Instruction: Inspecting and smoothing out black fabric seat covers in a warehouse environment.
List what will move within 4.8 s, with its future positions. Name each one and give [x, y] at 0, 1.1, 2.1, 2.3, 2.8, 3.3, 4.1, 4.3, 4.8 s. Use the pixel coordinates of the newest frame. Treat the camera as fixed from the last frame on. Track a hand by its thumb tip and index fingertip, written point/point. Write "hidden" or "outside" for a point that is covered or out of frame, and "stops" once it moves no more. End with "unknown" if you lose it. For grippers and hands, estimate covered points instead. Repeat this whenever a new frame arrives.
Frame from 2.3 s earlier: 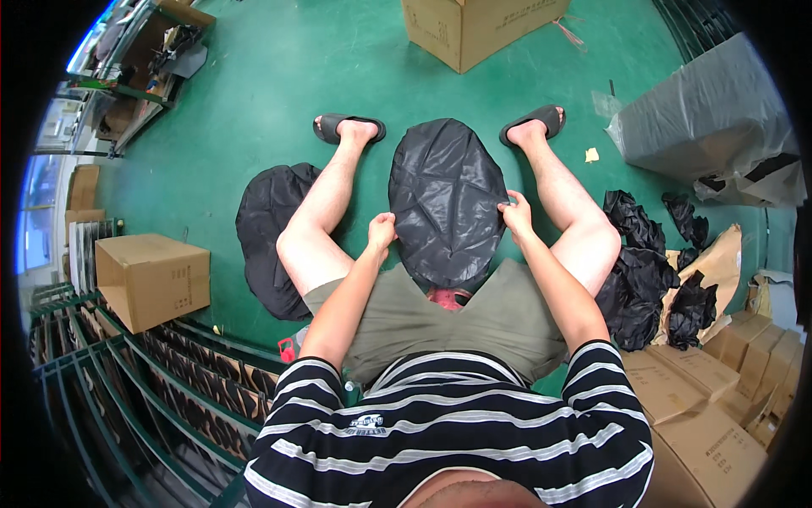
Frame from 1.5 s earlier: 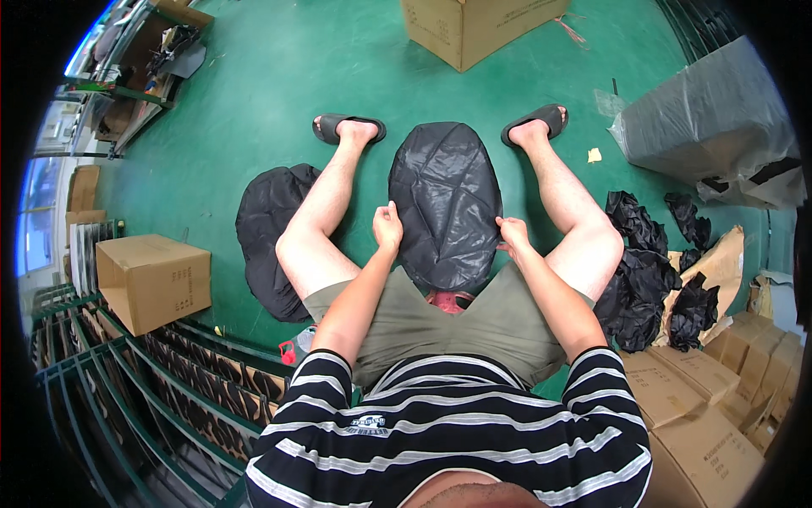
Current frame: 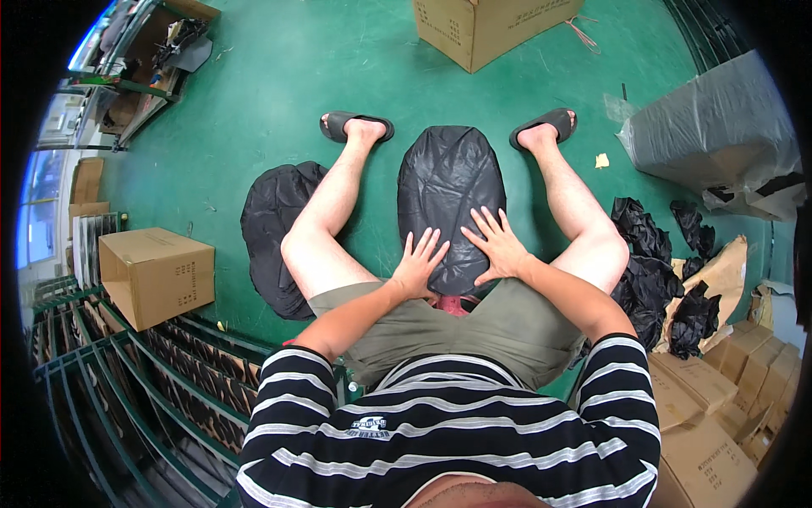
left hand: [438, 297]/[447, 243] [437, 295]/[450, 263] [427, 141]/[412, 149] [428, 141]/[415, 149] [421, 170]/[403, 160] [418, 172]/[400, 173] [422, 170]/[402, 164] [440, 214]/[452, 194] [440, 284]/[450, 266]
right hand: [482, 287]/[465, 231] [444, 218]/[458, 185] [438, 239]/[453, 204] unknown

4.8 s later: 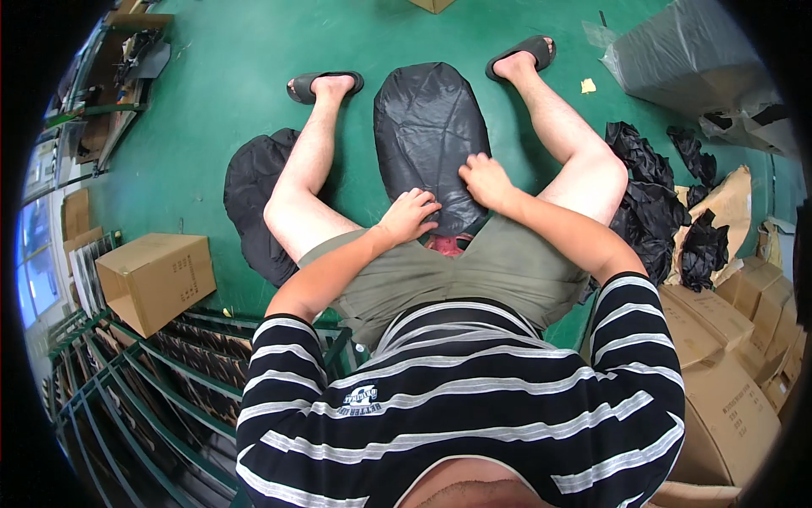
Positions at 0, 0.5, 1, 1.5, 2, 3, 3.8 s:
left hand: [431, 228]/[439, 207] [424, 217]/[430, 202] [427, 205]/[427, 197] [429, 215]/[424, 193] [430, 218]/[423, 195] [431, 216]/[424, 196] [430, 217]/[424, 203]
right hand: [469, 187]/[466, 178] [467, 221]/[458, 204] [456, 199]/[458, 194] [456, 192]/[458, 192] [456, 192]/[458, 193] [454, 195]/[460, 196] [452, 183]/[460, 193]

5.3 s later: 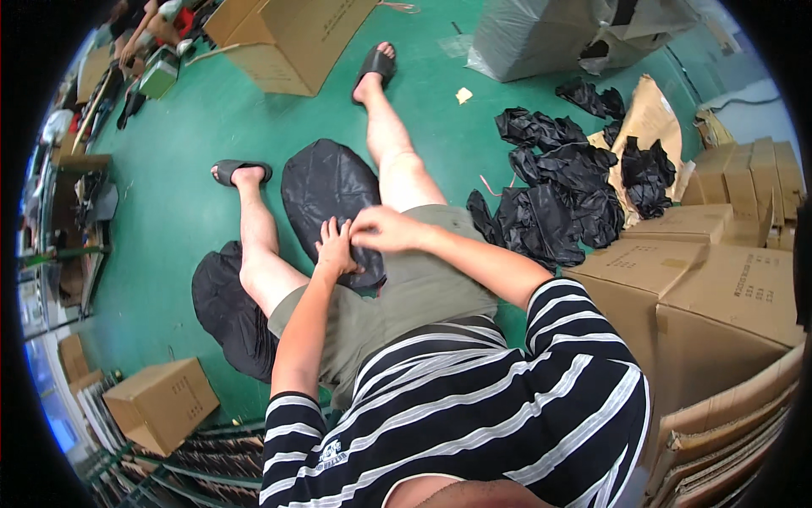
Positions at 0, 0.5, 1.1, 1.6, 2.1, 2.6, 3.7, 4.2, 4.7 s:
black fabric seat cover: [527, 226] [528, 223] [528, 224] [532, 214] [531, 210] [544, 139] [237, 151] [265, 154] [318, 160]
left hand: [359, 272]/[348, 220] [355, 277]/[345, 223] [367, 269]/[366, 242] [373, 255]/[374, 246] [379, 240]/[377, 234] [369, 250]/[371, 241] [367, 280]/[365, 263] [377, 269]/[378, 267] [395, 269]/[396, 265]
right hand: [363, 238]/[359, 233] [489, 228]/[495, 226] [493, 232]/[499, 233] [516, 203]/[520, 212] [537, 192]/[535, 198] [595, 117]/[582, 114] [250, 138]/[263, 158] [279, 115]/[290, 132] [347, 97]/[340, 112]

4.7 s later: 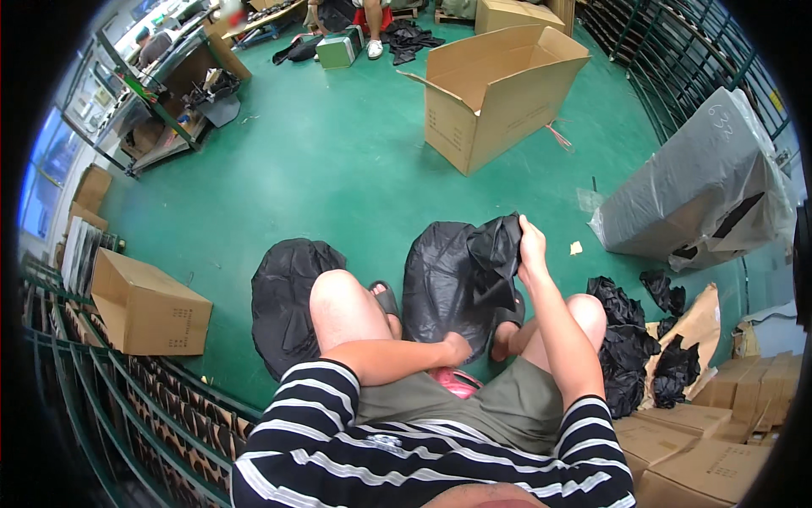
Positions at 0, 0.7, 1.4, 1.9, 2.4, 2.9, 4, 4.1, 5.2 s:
black fabric seat cover: [495, 254] [459, 241] [436, 136] [442, 273] [342, 145] [497, 235] [494, 238] [500, 237] [527, 241]
left hand: [454, 359]/[455, 356] [443, 351]/[449, 345] [452, 349]/[455, 345] [453, 351]/[462, 345] [452, 349]/[460, 343] [450, 350]/[455, 345] [448, 351]/[451, 344] [448, 350]/[452, 344] [437, 336]/[440, 319]
right hand: [522, 214]/[510, 221] [486, 189]/[477, 206] [510, 61]/[481, 81] [425, 218]/[439, 226] [425, 28]/[428, 66] [501, 175]/[510, 180] [511, 188]/[516, 198] [516, 188]/[521, 198] [547, 192]/[552, 202]

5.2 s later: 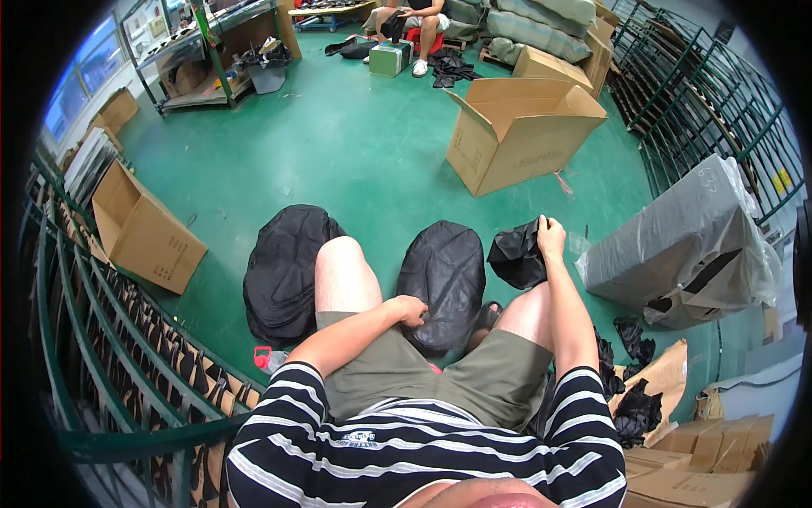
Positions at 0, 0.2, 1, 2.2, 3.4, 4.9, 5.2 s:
black fabric seat cover: [518, 255] [517, 258] [525, 248] [488, 263] [476, 218] [482, 235] [485, 263]
left hand: [420, 326]/[425, 314] [416, 329]/[422, 316] [421, 326]/[427, 312] [503, 424]/[526, 417] [455, 177]/[457, 178] [488, 219]/[485, 207] [433, 197]/[451, 179]
right hand: [542, 214]/[545, 226] [544, 218]/[546, 229] [545, 203]/[548, 215] [514, 229]/[509, 240] [532, 194]/[502, 201] [475, 241]/[489, 198] [512, 208]/[510, 201]

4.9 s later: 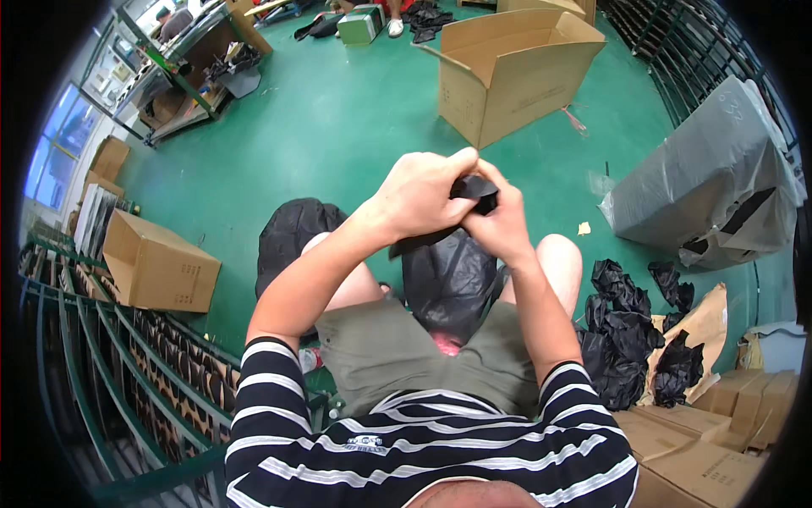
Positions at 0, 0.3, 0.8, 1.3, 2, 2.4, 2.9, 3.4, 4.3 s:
black fabric seat cover: [462, 206] [472, 239] [460, 260] [434, 314] [440, 295] [454, 252] [441, 269] [456, 275] [452, 284]
left hand: [463, 186]/[457, 172] [400, 172]/[416, 146] [392, 188]/[419, 186] [405, 290]/[395, 272] [355, 274]/[381, 276] [375, 211]/[432, 207] [409, 213]/[461, 215] [416, 255]/[460, 239] [469, 296]/[468, 238]
right hand: [456, 213]/[462, 159] [487, 169]/[485, 160] [571, 168]/[554, 175] [485, 325]/[490, 321] [512, 254]/[508, 258] [521, 186]/[505, 187] [473, 215]/[489, 217] [495, 158]/[514, 184] [470, 204]/[497, 233]

